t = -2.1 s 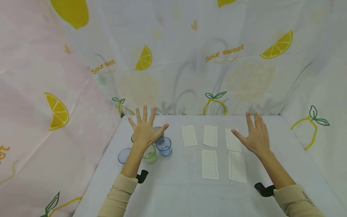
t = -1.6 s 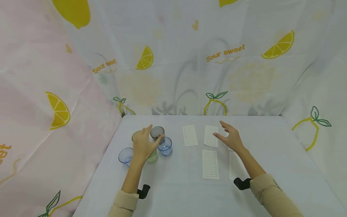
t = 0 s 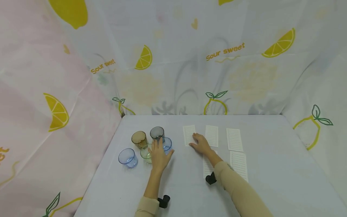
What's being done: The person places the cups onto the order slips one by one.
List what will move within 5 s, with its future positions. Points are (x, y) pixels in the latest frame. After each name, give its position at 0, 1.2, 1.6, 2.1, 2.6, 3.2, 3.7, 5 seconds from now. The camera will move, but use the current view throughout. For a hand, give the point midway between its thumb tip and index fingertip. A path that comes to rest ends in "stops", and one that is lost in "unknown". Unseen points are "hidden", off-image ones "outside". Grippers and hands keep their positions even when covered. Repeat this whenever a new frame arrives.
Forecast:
small blue glass cup: (166, 145) (169, 147) (170, 149) (170, 149) (170, 149) (172, 142) (175, 135) (186, 125)
left hand: (164, 145) (169, 143) (168, 146) (167, 147) (169, 147) (170, 141) (172, 135) (182, 123)

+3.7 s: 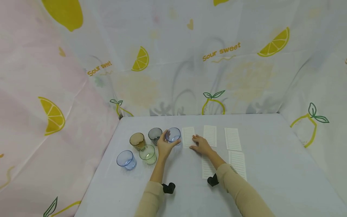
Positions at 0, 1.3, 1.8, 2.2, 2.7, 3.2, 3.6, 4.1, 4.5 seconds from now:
small blue glass cup: (173, 136) (184, 125) (186, 126) (188, 127) (187, 128) stops
left hand: (170, 135) (180, 123) (183, 124) (184, 125) (184, 127) (182, 128) (176, 130) (161, 128) (158, 130)
right hand: (189, 143) (188, 143) (188, 143) (188, 143) (188, 143) (187, 143) (188, 143) (199, 138) (210, 140)

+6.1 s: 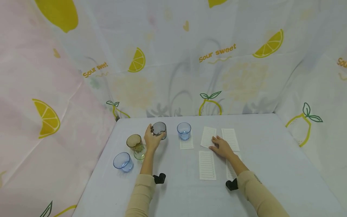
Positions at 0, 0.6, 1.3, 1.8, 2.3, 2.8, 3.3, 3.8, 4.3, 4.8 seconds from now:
gray glass cup: (159, 130) (168, 121) (185, 117) (193, 118) (201, 122) (205, 126) (206, 127) stops
left hand: (155, 128) (164, 119) (180, 116) (188, 116) (197, 120) (201, 124) (203, 124) stops

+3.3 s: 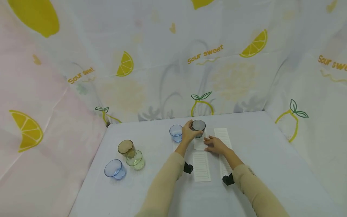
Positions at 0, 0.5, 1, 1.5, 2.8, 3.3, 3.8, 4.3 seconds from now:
left hand: (195, 126) (194, 125) (194, 127) (195, 127) (193, 131) (163, 139) (125, 153) (112, 161)
right hand: (202, 146) (202, 145) (202, 143) (202, 144) (201, 143) (209, 140) (227, 141) (227, 143)

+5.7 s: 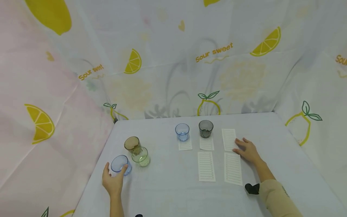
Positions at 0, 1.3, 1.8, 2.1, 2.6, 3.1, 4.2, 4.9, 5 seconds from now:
wide blue glass cup: (121, 165) (120, 159) (132, 147) (140, 142) (152, 138) (166, 133) (193, 126) (206, 121) (208, 120)
left hand: (113, 165) (115, 159) (127, 148) (135, 143) (147, 138) (160, 133) (188, 126) (201, 121) (203, 120)

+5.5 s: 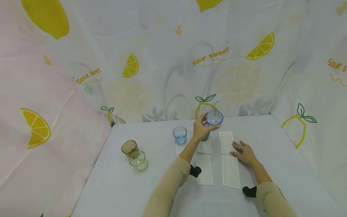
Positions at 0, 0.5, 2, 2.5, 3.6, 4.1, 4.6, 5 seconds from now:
wide blue glass cup: (214, 121) (223, 123) (229, 136) stops
left hand: (210, 119) (220, 121) (226, 135) (225, 134) (178, 151) (141, 157) (122, 165) (122, 165)
right hand: (230, 149) (230, 149) (230, 148) (230, 149) (232, 148) (231, 151) (213, 163) (204, 170)

